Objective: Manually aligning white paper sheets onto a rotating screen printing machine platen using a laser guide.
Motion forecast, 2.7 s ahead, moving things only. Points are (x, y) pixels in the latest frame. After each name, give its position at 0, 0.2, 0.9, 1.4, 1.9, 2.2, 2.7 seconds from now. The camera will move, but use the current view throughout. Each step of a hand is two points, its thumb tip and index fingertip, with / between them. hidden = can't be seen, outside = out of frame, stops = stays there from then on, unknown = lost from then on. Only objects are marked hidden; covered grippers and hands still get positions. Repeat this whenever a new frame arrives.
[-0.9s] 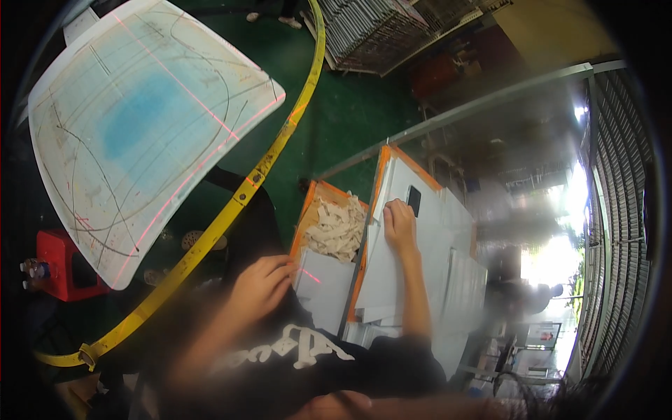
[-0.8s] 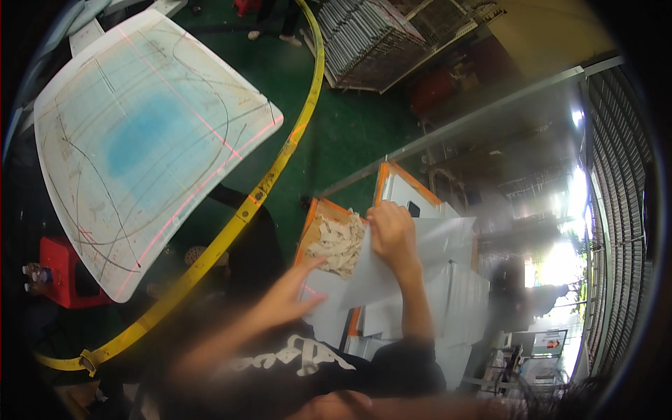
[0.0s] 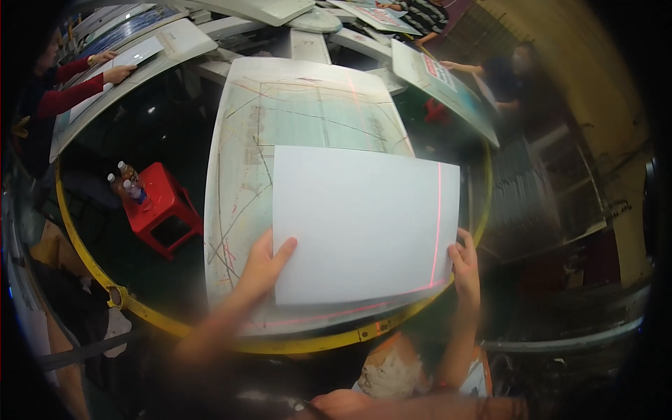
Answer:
glossy white paper sheet: (365, 225) (349, 204) (333, 209) stops
left hand: (293, 241)/(293, 224) (268, 223)/(266, 205) (259, 274)/(259, 261) stops
right hand: (449, 247)/(452, 228) (428, 216)/(429, 204) (411, 215)/(412, 203) (409, 216)/(410, 204) (408, 217)/(409, 205) (406, 217)/(409, 204) (402, 220)/(405, 206)

